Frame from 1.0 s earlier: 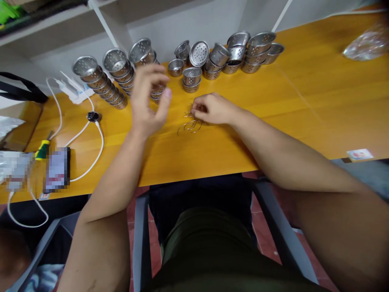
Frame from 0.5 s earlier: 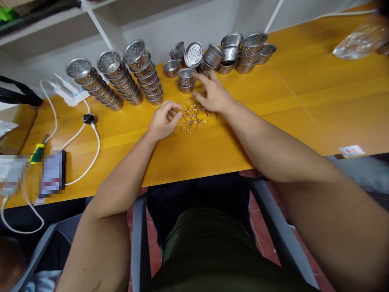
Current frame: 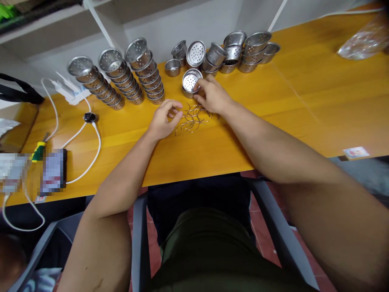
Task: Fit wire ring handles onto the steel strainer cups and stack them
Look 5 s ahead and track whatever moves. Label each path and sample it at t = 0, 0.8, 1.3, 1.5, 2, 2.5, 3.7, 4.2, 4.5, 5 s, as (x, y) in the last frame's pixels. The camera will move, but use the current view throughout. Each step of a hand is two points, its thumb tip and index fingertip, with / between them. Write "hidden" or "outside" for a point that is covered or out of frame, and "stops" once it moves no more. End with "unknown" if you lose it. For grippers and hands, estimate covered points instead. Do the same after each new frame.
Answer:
steel strainer cup: (192, 81) (180, 95) (179, 108) (178, 107) (180, 110) (175, 106) (179, 104) (170, 102) (170, 103) (182, 87)
steel strainer cup: (190, 92) (169, 110) (174, 118) (171, 116) (173, 116) (169, 114) (171, 114) (164, 112) (163, 112) (168, 107)
left hand: (179, 114)/(182, 108) (187, 120)/(170, 85) (192, 128)/(181, 95) (191, 126)/(182, 96) (193, 127)/(185, 100) (189, 122)/(179, 95) (186, 123)/(178, 97) (178, 119)/(164, 91) (178, 116)/(168, 96) (181, 118)/(161, 96)
right hand: (188, 97)/(191, 92) (175, 101)/(183, 97) (176, 112)/(179, 106) (175, 117)/(177, 112) (176, 118)/(178, 112) (175, 120)/(183, 116) (189, 88)/(181, 86) (184, 112)/(185, 107) (176, 113)/(178, 109) (181, 98)/(181, 99)

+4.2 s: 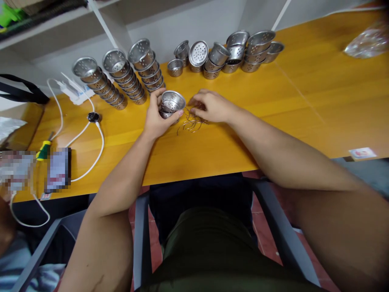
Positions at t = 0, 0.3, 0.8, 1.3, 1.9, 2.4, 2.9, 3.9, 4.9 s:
steel strainer cup: (173, 101) (172, 102) (184, 87) (179, 91) stops
steel strainer cup: (167, 111) (165, 112) (170, 107) (175, 107) (176, 107) (176, 106) (175, 101) (179, 81) (179, 83)
left hand: (180, 118)/(166, 90) (180, 115)/(170, 95) (183, 118)/(163, 95) (182, 120)/(174, 96) (184, 122)/(177, 95) (184, 121)/(178, 95) (179, 115)/(171, 95) (180, 114)/(177, 106) (181, 117)/(178, 107)
right hand: (186, 112)/(188, 107) (178, 113)/(180, 108) (183, 98)/(183, 98) (180, 109)/(172, 105) (183, 121)/(179, 119) (170, 113)/(182, 111) (186, 100)/(198, 101) (182, 87)/(180, 90) (219, 69)/(220, 47)

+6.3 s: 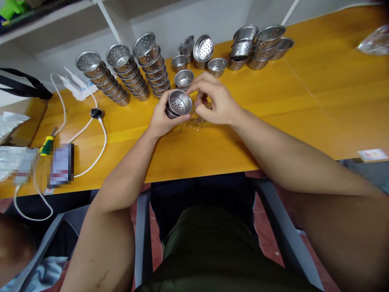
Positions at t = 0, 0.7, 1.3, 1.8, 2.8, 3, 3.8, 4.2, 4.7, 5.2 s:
steel strainer cup: (179, 102) (188, 106) (191, 107) (184, 102) (185, 67) (181, 75) (179, 80) stops
steel strainer cup: (173, 112) (179, 112) (180, 113) (174, 109) (176, 107) (175, 105) (175, 104) stops
left hand: (189, 119)/(180, 93) (194, 125)/(186, 98) (193, 127)/(190, 95) (188, 118)/(183, 94) (191, 118)/(176, 90) (189, 116)/(174, 95) (188, 116)/(174, 93) (188, 117)/(180, 93) (186, 114)/(177, 91) (186, 115)/(176, 90)
right hand: (184, 111)/(183, 99) (179, 103)/(181, 98) (183, 97)/(190, 98) (195, 88)/(197, 88) (185, 80)/(187, 85) (178, 87)/(192, 87) (181, 117)/(178, 114) (170, 113)/(186, 106) (169, 112)/(187, 105) (182, 93)/(196, 98)

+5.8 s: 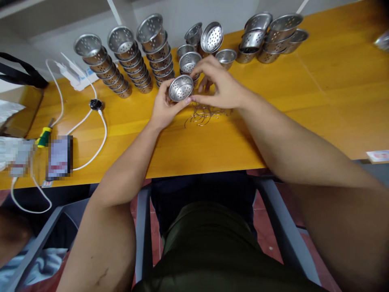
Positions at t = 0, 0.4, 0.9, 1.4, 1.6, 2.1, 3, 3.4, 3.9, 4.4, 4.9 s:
steel strainer cup: (181, 88) (190, 52) (188, 56) (193, 55) stops
steel strainer cup: (226, 58) (226, 58) (226, 58) (226, 58) (228, 57) (200, 88) (190, 99) (187, 93) (180, 91) (190, 73) (188, 46)
left hand: (185, 105)/(177, 83) (182, 101)/(176, 81) (185, 102)/(180, 87) (185, 104)/(180, 88) (185, 103)/(181, 87) (188, 101)/(188, 83) (191, 99)/(188, 88) (178, 88)/(181, 86) (169, 77)/(176, 86) (178, 86)/(178, 87) (186, 99)/(184, 93)
right hand: (185, 106)/(186, 81) (189, 75)/(193, 77) (188, 72)/(197, 74) (226, 57)/(217, 43) (232, 72)/(223, 65) (193, 101)/(203, 98) (182, 97)/(198, 98) (191, 89)/(205, 87) (201, 105)/(199, 96) (183, 93)/(195, 91) (193, 62)/(189, 67)

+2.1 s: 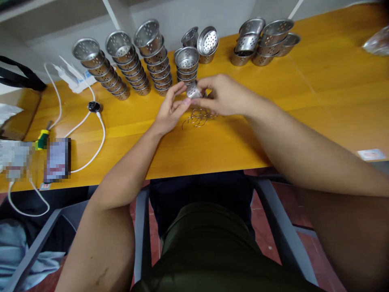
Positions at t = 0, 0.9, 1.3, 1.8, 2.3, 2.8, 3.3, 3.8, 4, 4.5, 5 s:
steel strainer cup: (195, 92) (188, 102) (185, 96) (179, 94) (189, 77) (185, 51) stops
left hand: (185, 103)/(185, 85) (188, 101)/(185, 91) (176, 90)/(179, 89) (166, 80)/(174, 88) (176, 89)/(176, 89) (184, 101)/(181, 95) (186, 103)/(182, 96) stops
right hand: (190, 103)/(200, 100) (180, 99)/(196, 100) (188, 92)/(202, 89) (198, 107)/(197, 98) (180, 96)/(192, 94) (190, 66)/(186, 70) (186, 65)/(184, 70) (189, 53)/(184, 41) (216, 46)/(205, 36) (208, 63)/(209, 57) unknown

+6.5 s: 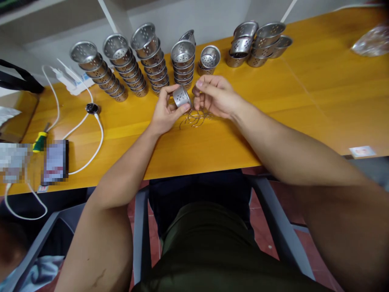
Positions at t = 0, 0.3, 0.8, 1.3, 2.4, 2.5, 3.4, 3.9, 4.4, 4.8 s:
steel strainer cup: (181, 98) (173, 93) (180, 93) (182, 21) (178, 42) stops
steel strainer cup: (210, 57) (210, 57) (210, 57) hidden hidden hidden hidden (178, 100) stops
left hand: (187, 108)/(178, 89) (168, 94)/(169, 88) (181, 105)/(176, 86) (182, 105)/(182, 98) (183, 107)/(184, 101) (184, 107)/(185, 102) (185, 106)/(184, 99) (180, 101)/(181, 94) (182, 103)/(180, 96) (175, 98)/(177, 91)
right hand: (191, 80)/(201, 90) (187, 107)/(197, 106) (180, 111)/(178, 106) (194, 39)/(185, 31) (183, 51)/(176, 29) (200, 31)/(192, 12) unknown

